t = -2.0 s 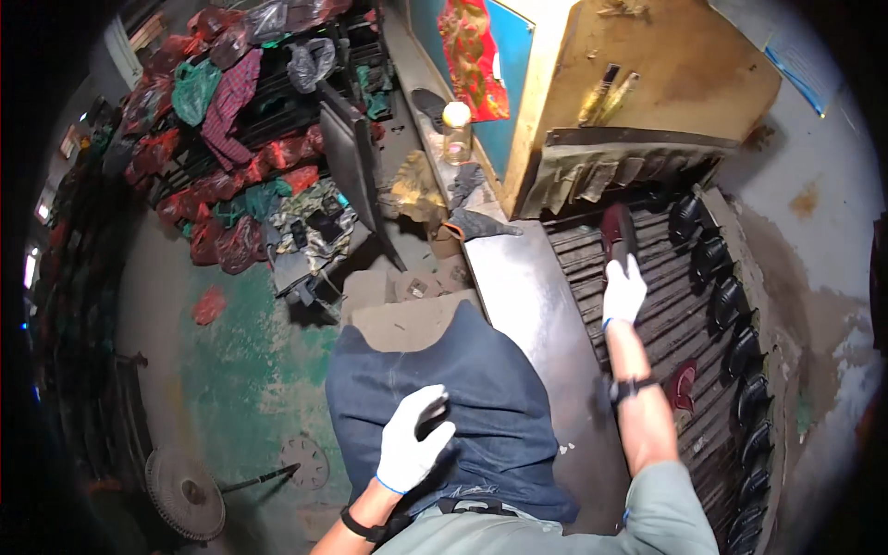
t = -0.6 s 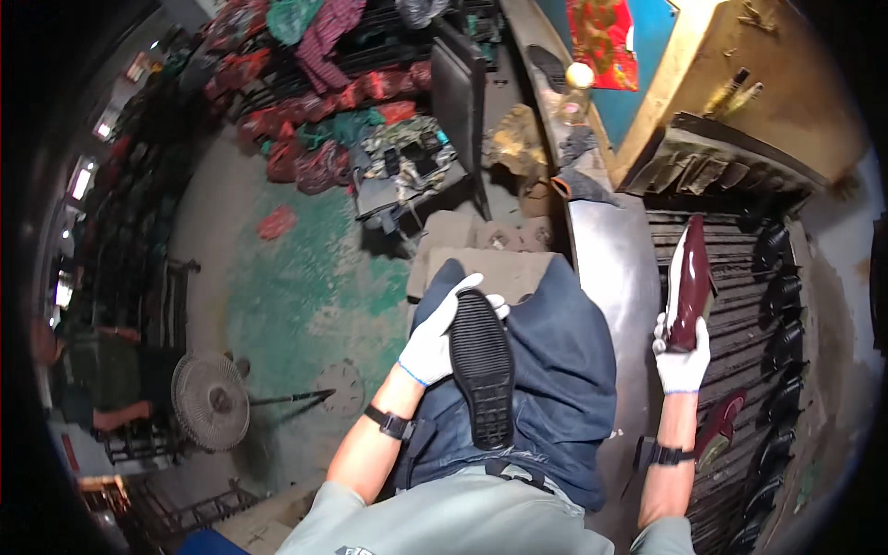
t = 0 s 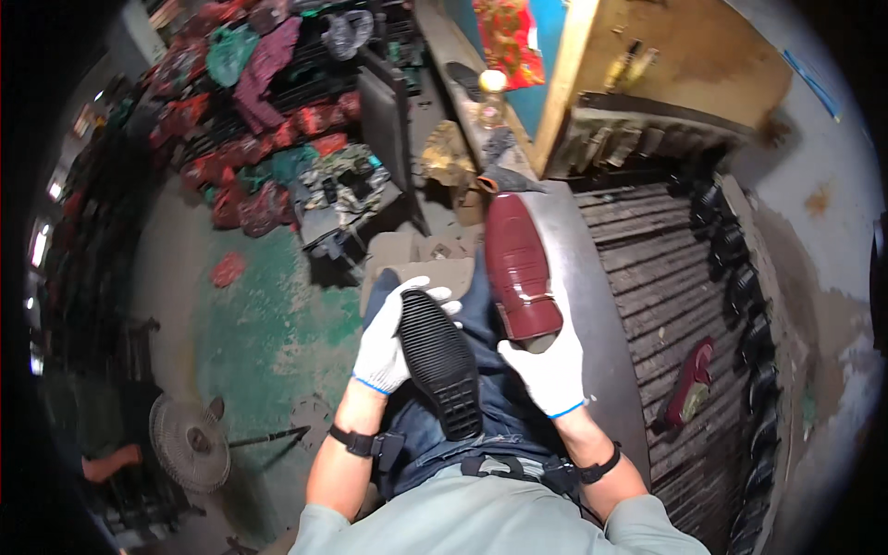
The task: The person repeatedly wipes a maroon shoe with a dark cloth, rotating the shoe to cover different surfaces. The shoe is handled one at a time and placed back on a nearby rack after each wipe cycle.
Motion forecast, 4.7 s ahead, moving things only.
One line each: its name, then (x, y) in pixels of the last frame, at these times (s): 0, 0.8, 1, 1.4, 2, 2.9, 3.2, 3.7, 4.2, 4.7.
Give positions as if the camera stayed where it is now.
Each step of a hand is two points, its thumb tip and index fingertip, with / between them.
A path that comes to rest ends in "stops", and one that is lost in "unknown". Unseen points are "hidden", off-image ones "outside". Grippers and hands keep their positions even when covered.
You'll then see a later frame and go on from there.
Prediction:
maroon loafer on a green last: (520, 271) (529, 287) (481, 321) (451, 335) (441, 331) (434, 326) (431, 324) (425, 342) (397, 311) (412, 317)
black rubber sole: (440, 361) (438, 314) (419, 314) (404, 303) (402, 303) (398, 288) (392, 283) (438, 293) (486, 302) (497, 296)
left hand: (394, 293)/(425, 282) (374, 251)/(423, 237) (372, 264)/(417, 244) (384, 275)/(427, 247) (386, 276)/(427, 248) (430, 296)/(424, 252) (428, 290)/(414, 259) (379, 279)/(386, 274) (369, 312)/(391, 291) (402, 318)/(428, 299)
right hand: (501, 346)/(539, 301) (504, 376)/(551, 307) (488, 402)/(527, 327) (478, 415)/(505, 338) (472, 418)/(499, 337) (462, 408)/(489, 336) (458, 405)/(484, 332) (495, 372)/(485, 336) (523, 332)/(506, 349) (536, 311)/(518, 254)

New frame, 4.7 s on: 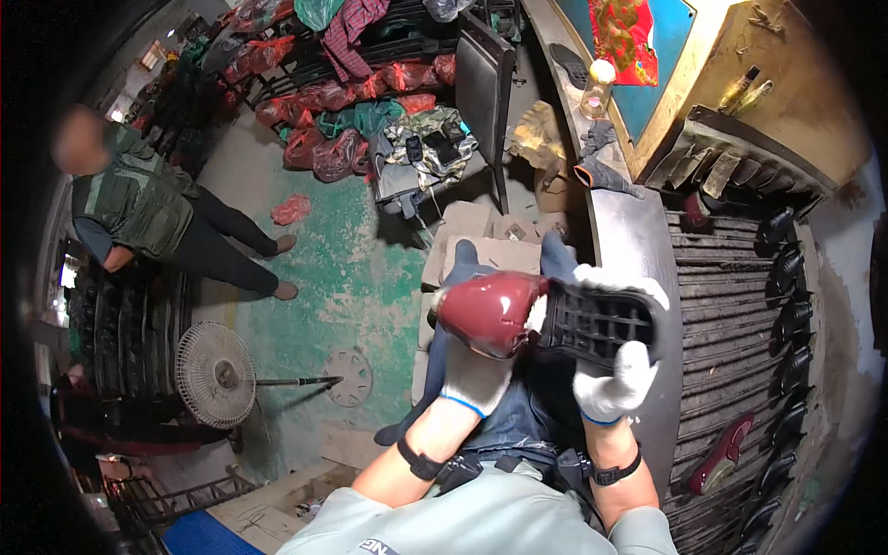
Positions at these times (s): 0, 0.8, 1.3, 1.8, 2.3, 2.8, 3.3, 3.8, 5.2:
maroon loafer on a green last: (488, 311) (555, 322) (561, 347) (540, 369) (530, 397) (521, 394) (515, 383) (581, 353) (576, 357)
black rubber sole: (594, 319) (588, 332) (599, 348) (579, 376) (561, 397) (552, 407) (544, 402) (550, 359) (552, 369)
left hand: (475, 306)/(506, 290) (521, 299)/(539, 285) (531, 338)/(547, 319) (523, 393)/(538, 380) (525, 400)/(534, 389) (519, 409)/(517, 390) (517, 417)/(501, 382) (531, 388)/(533, 338) (544, 343)/(523, 305)
right hand: (634, 352)/(624, 277) (621, 331)/(596, 292) (613, 357)/(593, 312) (586, 411)/(579, 337) (566, 424)/(564, 390) (595, 368)/(568, 345) (583, 337)/(557, 309) (594, 401)/(568, 360) (601, 355)/(567, 348)

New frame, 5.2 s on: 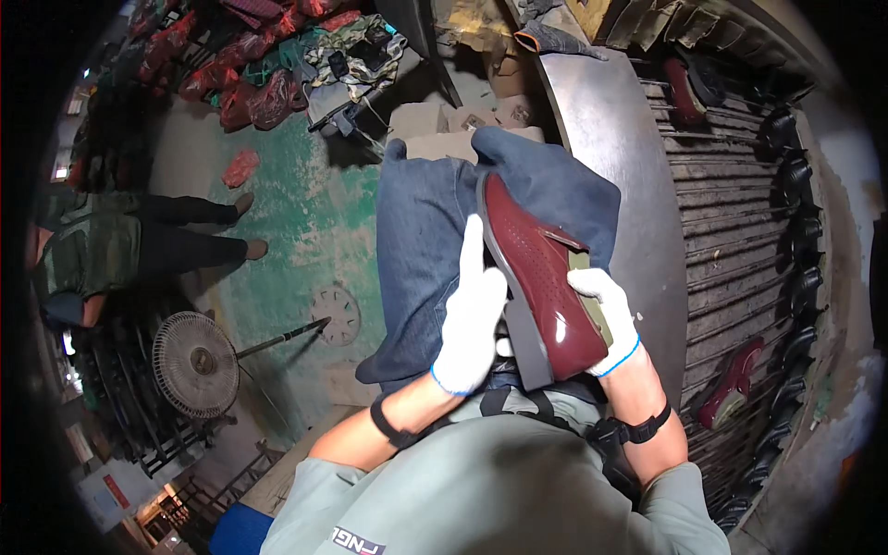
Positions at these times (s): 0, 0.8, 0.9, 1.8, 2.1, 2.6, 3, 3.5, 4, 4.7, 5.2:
maroon loafer on a green last: (541, 280) (492, 227) (488, 224) (499, 226) (508, 217) (519, 219) (514, 247) (527, 241) (727, 225) (734, 248) (734, 248)
black rubber sole: (511, 298) (489, 294) (482, 284) (501, 291) (506, 278) hidden hidden hidden (705, 239) hidden hidden
black rubber sole: (705, 83) (705, 83) (705, 83) (705, 83) (705, 83) (705, 83) (705, 83) (705, 83) (705, 83) (704, 64) (509, 186)
left hand: (494, 268)/(464, 219) (442, 237)/(499, 222) (438, 235)/(493, 218) (457, 207)/(506, 205) (473, 202)/(514, 197) (532, 310)/(531, 228) (506, 222)/(505, 145) (525, 199)/(507, 134) (461, 215)/(465, 191) (490, 209)/(494, 185) (492, 203)/(505, 185)
right hand: (575, 276)/(530, 267) (482, 316)/(525, 199) (472, 308)/(519, 198) (521, 288)/(538, 197) (470, 291)/(547, 188) (506, 340)/(570, 229) (516, 349)/(566, 242) (517, 343)/(566, 241) (717, 247)/(723, 239) (690, 94)/(701, 91) (678, 130)/(721, 126)

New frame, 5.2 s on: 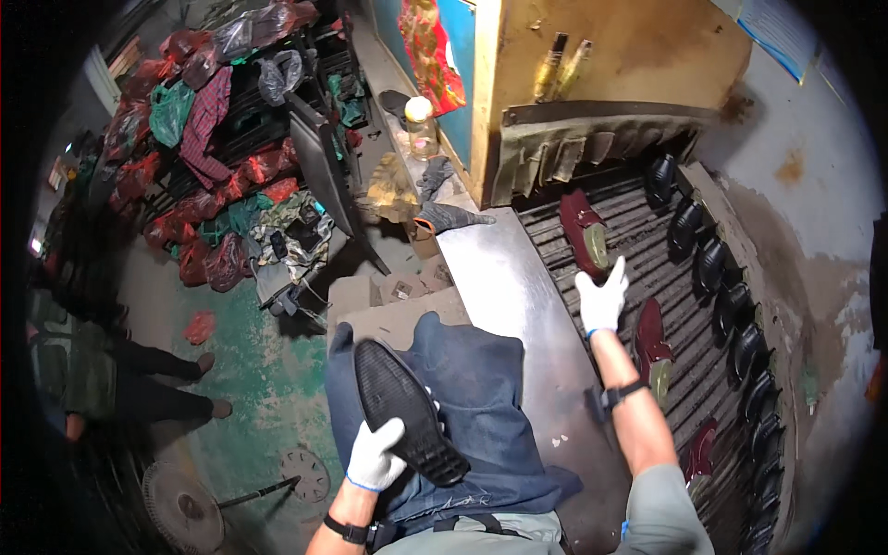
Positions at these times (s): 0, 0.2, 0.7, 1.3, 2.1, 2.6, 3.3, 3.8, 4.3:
maroon loafer on a green last: (584, 233) (595, 229) (576, 323) (459, 383) (415, 418) (407, 420) (400, 411) (393, 422) (323, 375)
black rubber sole: (407, 412) (394, 409) (396, 423) (348, 429) (306, 427) (306, 417) (314, 390) (347, 406) (391, 425)
left hand: (400, 420)/(413, 395) (382, 420)/(388, 395) (367, 386)/(367, 332) (321, 357)/(355, 316) (329, 377)/(372, 329) (346, 390)/(375, 330) (372, 381)/(363, 334) (319, 368)/(330, 349) (388, 401)/(383, 370)
right hand: (580, 279)/(623, 256) (591, 253)/(606, 240) (594, 357)/(547, 337) (460, 464)/(500, 385) (439, 489)/(458, 416) (437, 485)/(454, 413) (429, 475)/(445, 406) (466, 438)/(441, 411) (502, 394)/(479, 329)

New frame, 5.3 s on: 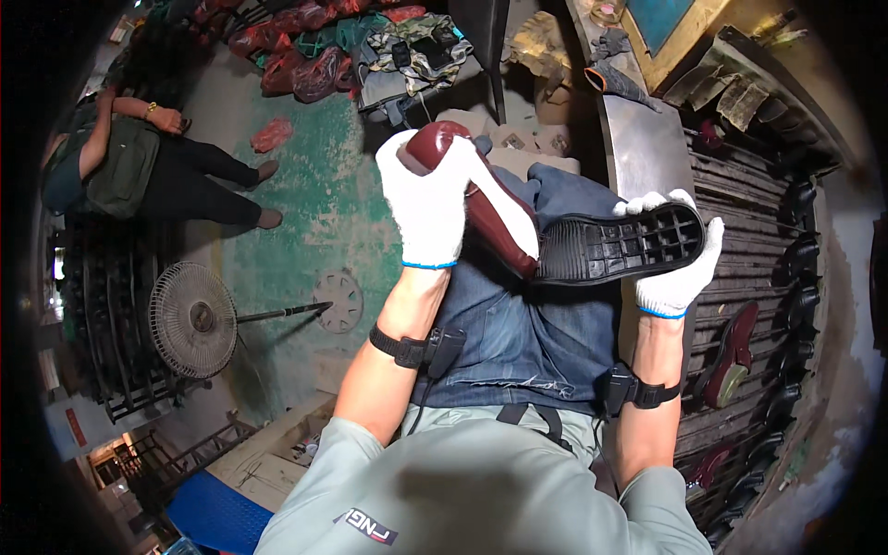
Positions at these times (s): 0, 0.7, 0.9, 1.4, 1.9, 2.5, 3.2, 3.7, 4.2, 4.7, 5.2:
maroon loafer on a green last: (475, 194) (547, 276) (564, 289) (571, 307) (556, 316) (535, 336) (516, 310) (514, 304) (589, 269) (580, 298) (573, 292)
black rubber sole: (617, 246) (602, 292) (613, 300) (618, 316) (604, 336) (575, 340) (548, 323) (544, 345) (548, 247) (550, 304) (543, 309)
left hand: (462, 145)/(423, 133) (512, 250)/(533, 228) (537, 267)/(549, 240) (560, 312)/(561, 282) (549, 350)/(556, 325) (539, 332)/(540, 324) (522, 346)/(499, 306) (525, 340)/(494, 298) (552, 330)/(565, 282) (508, 216)/(531, 188) (534, 223)/(535, 194)
right hand: (718, 221)/(679, 194) (639, 286)/(598, 243) (641, 292)/(603, 251) (633, 318)/(612, 271) (618, 353)/(587, 298) (575, 364)/(577, 323) (595, 234)/(551, 216) (526, 256)/(557, 211) (607, 302)/(582, 263) (612, 311)/(557, 291) (594, 301)/(559, 288)

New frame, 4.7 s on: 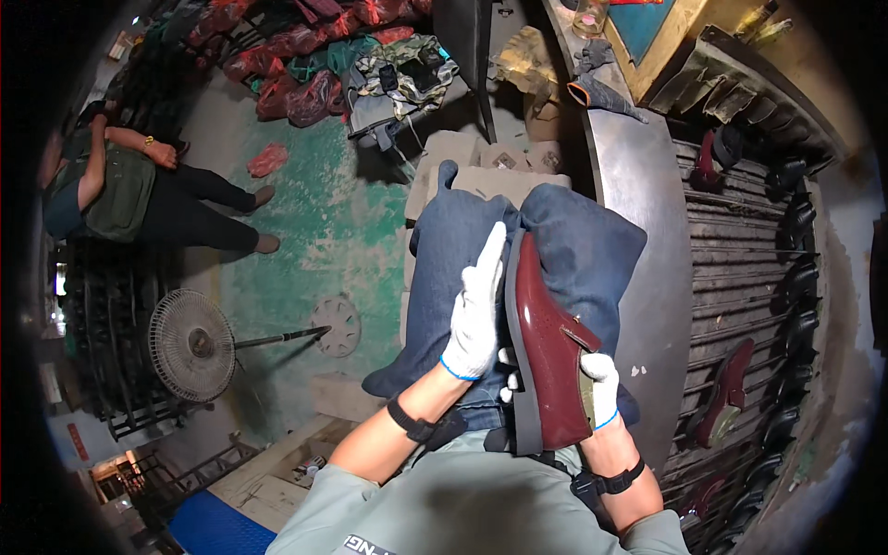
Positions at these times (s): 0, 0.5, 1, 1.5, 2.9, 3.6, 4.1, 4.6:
maroon loafer on a green last: (552, 347) (546, 334) (543, 325) (530, 290) (532, 288) (737, 287) (750, 282) (750, 282)
black rubber sole: (519, 354) (513, 359) (511, 364) (495, 301) hidden (714, 295) hidden hidden
black rubber sole: (727, 147) (727, 147) (727, 147) (727, 147) (727, 147) (727, 147) (724, 138) (567, 232)
left hand: (467, 270)/(500, 232) (501, 272)/(507, 236) (498, 261)/(500, 232) (495, 302)/(521, 286) (531, 250)/(525, 204) (503, 243)/(505, 221) (524, 233)/(525, 216) (542, 251)/(550, 232)
right hand: (584, 362)/(529, 339) (567, 350)/(534, 333) (562, 318)/(531, 309) (546, 283)/(536, 260) (511, 375)/(568, 300) (739, 300)/(756, 302) (712, 164)/(709, 171) (690, 201)/(723, 206)

